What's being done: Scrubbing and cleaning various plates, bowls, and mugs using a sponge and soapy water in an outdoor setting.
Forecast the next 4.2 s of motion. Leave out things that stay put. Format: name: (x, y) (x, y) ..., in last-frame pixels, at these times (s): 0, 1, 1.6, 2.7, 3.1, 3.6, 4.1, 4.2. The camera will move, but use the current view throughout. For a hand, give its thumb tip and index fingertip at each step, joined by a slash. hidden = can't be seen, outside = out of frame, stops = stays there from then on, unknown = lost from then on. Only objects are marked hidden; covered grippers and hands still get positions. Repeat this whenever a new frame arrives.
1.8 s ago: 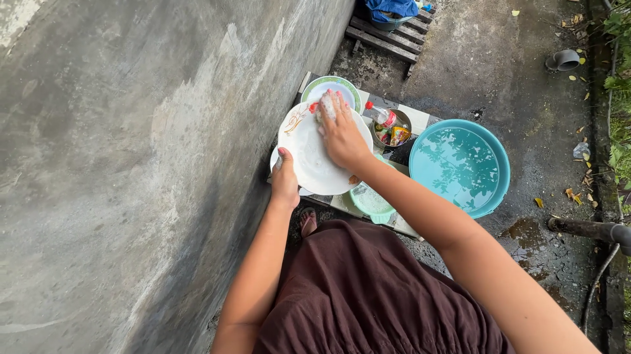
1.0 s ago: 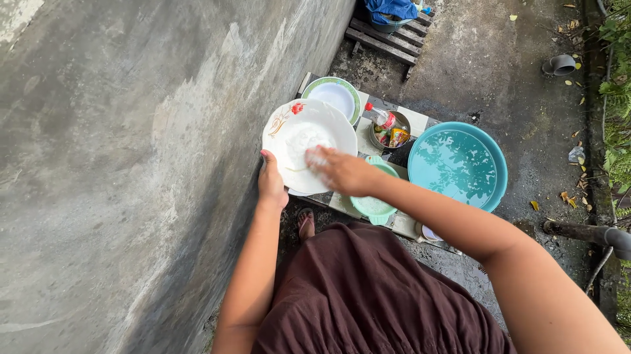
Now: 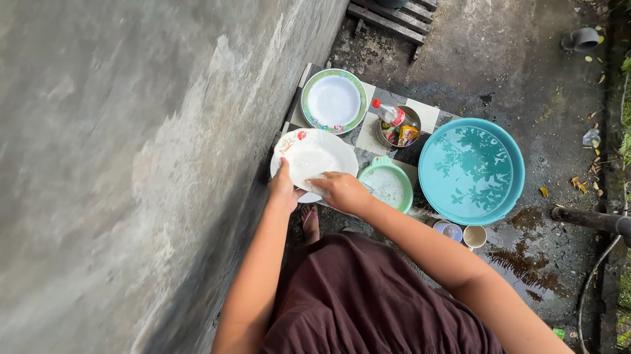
white plate with red flower pattern: (315, 159) (339, 94) (331, 98) stops
plain white deep plate: (300, 191) (310, 159) (311, 165) (321, 210) (342, 230) (340, 227) (311, 215) (313, 220)
soapy yellowish-green sponge: (315, 185) (338, 120) (318, 162) (327, 173) (311, 168) (298, 201) (330, 192) (338, 172)
left hand: (285, 159)/(297, 159) (286, 184)/(276, 182) (285, 182)/(290, 186) (274, 198)/(287, 183) (291, 198)/(303, 184) (275, 194)/(299, 178) (261, 191)/(280, 179) (265, 191)/(283, 178)
right hand: (326, 195)/(310, 180) (339, 128)/(331, 119) (322, 174)/(313, 154) (328, 180)/(323, 153) (311, 179)/(303, 148) (301, 224)/(286, 197) (335, 204)/(323, 176) (340, 181)/(334, 150)

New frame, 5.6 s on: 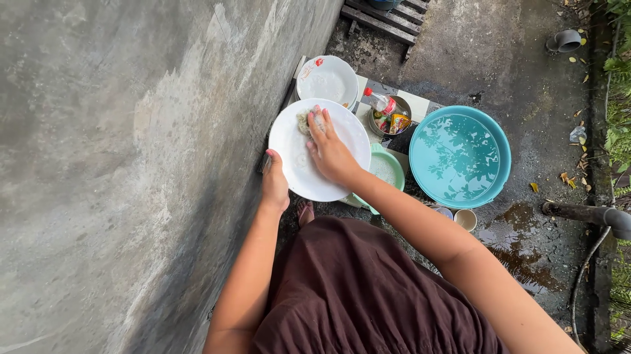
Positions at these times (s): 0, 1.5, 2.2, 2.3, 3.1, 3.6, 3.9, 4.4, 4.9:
plain white deep plate: (319, 149) (321, 147) (326, 150) (322, 148) (326, 148) (298, 148) (310, 145) (336, 108) (334, 100)
soapy yellowish-green sponge: (309, 123) (281, 136) (291, 136) (276, 144) (281, 129) (307, 169) (334, 141) (333, 118) (330, 110)
left hand: (270, 149)/(289, 142) (262, 150)/(283, 144) (268, 152)/(285, 144) (262, 152)/(282, 146) (264, 149)/(288, 143) (267, 135)/(282, 140) (273, 136)/(282, 142) (282, 173)/(282, 175) (290, 168)/(288, 168)
right hand: (306, 145)/(305, 114) (289, 159)/(279, 133) (282, 159)/(279, 127) (281, 174)/(270, 144) (278, 159)/(271, 124) (321, 175)/(304, 158) (331, 150)/(329, 132) (338, 124)/(330, 114) (332, 114)/(323, 104)

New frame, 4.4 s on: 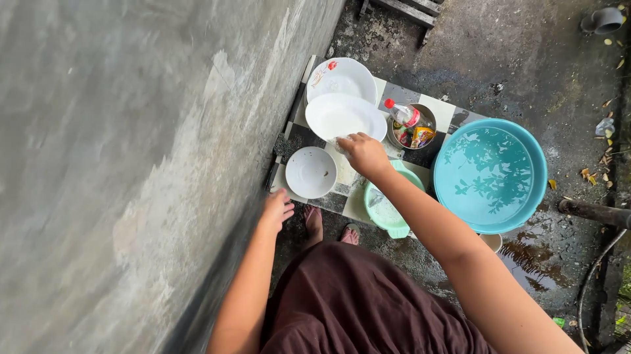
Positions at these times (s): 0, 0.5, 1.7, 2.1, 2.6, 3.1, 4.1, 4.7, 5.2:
plain white deep plate: (345, 119) (343, 105) (334, 100) stops
small white bowl: (311, 172) (309, 174) (322, 195) (344, 206) (335, 193) (368, 179) (409, 142) (411, 141) (395, 149)
soapy yellowish-green sponge: (343, 146) (339, 129) (383, 194) (338, 195) (346, 177) (363, 151) (426, 124) (412, 129) (399, 139)
left hand: (286, 192)/(286, 191) (295, 186)/(292, 183) (306, 201)/(302, 189) (316, 200)/(320, 192) (306, 186)/(313, 176) (348, 153)/(351, 152) (408, 123)/(389, 113) (403, 126)/(389, 115) (376, 134)/(370, 133)
right hand: (348, 152)/(340, 141) (341, 133)/(331, 121) (389, 193)/(383, 187) (336, 208)/(335, 192) (356, 196)/(352, 183) (357, 165)/(366, 148) (418, 135)/(425, 123) (420, 142)/(417, 129) (397, 145)/(403, 132)

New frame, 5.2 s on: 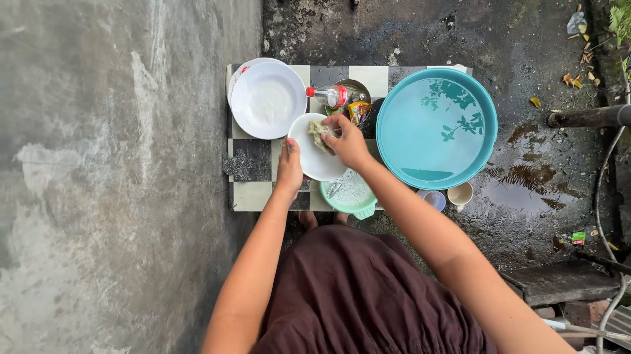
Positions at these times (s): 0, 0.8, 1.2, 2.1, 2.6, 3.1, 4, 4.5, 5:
small white bowl: (319, 147) (301, 184) (294, 192) (283, 188) (271, 185) (275, 195) (274, 193) (279, 198) (266, 196)
soapy yellowish-green sponge: (320, 135) (278, 173) (277, 173) (263, 182) (270, 225) (260, 181) (243, 198) (264, 177) (270, 216)
left hand: (292, 141)/(296, 136) (261, 182)/(276, 171) (256, 189)/(273, 176) (235, 193)/(261, 175) (217, 189)/(246, 170) (231, 196)/(252, 178) (224, 201)/(253, 182) (233, 201)/(258, 182) (219, 200)/(247, 182)
right hand: (321, 142)/(322, 126) (279, 180)/(275, 165) (277, 172)/(276, 158) (269, 188)/(260, 177) (277, 223)/(265, 221) (269, 187)/(255, 184) (245, 206)/(237, 195) (275, 189)/(265, 184) (283, 217)/(272, 214)

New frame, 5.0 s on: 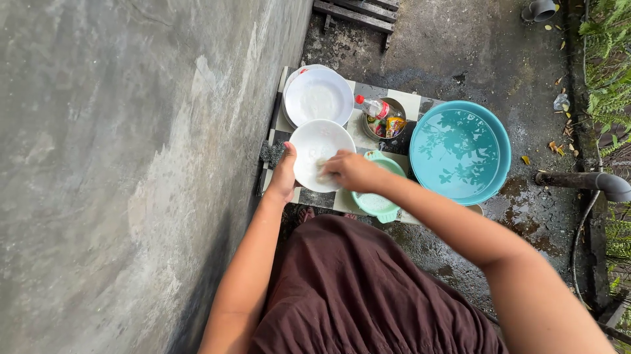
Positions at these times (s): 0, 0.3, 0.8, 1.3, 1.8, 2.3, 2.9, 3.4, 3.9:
small white bowl: (321, 155) (332, 157) (330, 151) (320, 156) (304, 167) (300, 172) (303, 161) stops
soapy yellowish-green sponge: (326, 171) (327, 137) (312, 165) (336, 138) (366, 143) (390, 191) (397, 196) (390, 170) (386, 173)
left hand: (288, 142)/(305, 141) (296, 139)/(317, 139) (289, 136)/(313, 138) (287, 140)/(302, 140) (289, 178)/(287, 161) (291, 183)/(285, 171) (342, 181)/(335, 163) (375, 179)/(376, 174) (375, 174)/(376, 167)
right hand: (338, 174)/(328, 169) (335, 153)/(324, 142) (320, 177)/(310, 164) (344, 150)/(333, 142) (373, 140)/(371, 134) (398, 186)/(395, 180) (403, 194)/(398, 188) (387, 182)/(391, 170) (387, 177)/(394, 169)

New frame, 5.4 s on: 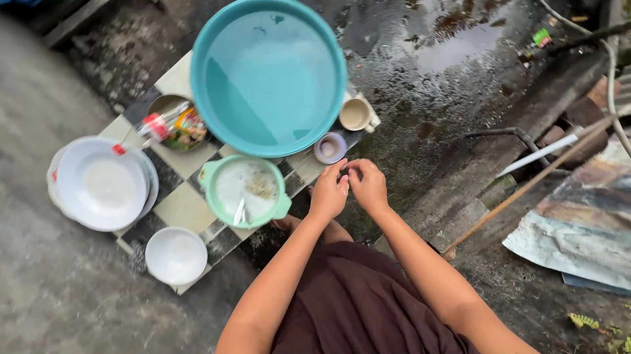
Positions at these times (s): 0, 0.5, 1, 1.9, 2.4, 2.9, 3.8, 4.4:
soapy yellowish-green sponge: (260, 184) (260, 184) (260, 184) (259, 190) (240, 223) (213, 241) (215, 232) hidden
beige mug with brown rim: (355, 114) (354, 121) (343, 176) (216, 228) (218, 230) (221, 238) (201, 237) (180, 254)
left hand: (345, 178)/(343, 160) (364, 163)/(355, 148) (315, 168)/(341, 173) (222, 224)/(192, 221) (194, 229)/(206, 216) (192, 226)/(221, 218) (185, 239)/(191, 215) (148, 266)/(174, 230)
right hand: (351, 167)/(352, 160) (366, 126)/(370, 130) (357, 171)/(360, 160) (260, 207)/(247, 196) (235, 229)/(232, 214) (216, 253)/(202, 253) (209, 246)/(200, 243) (196, 275)/(175, 278)

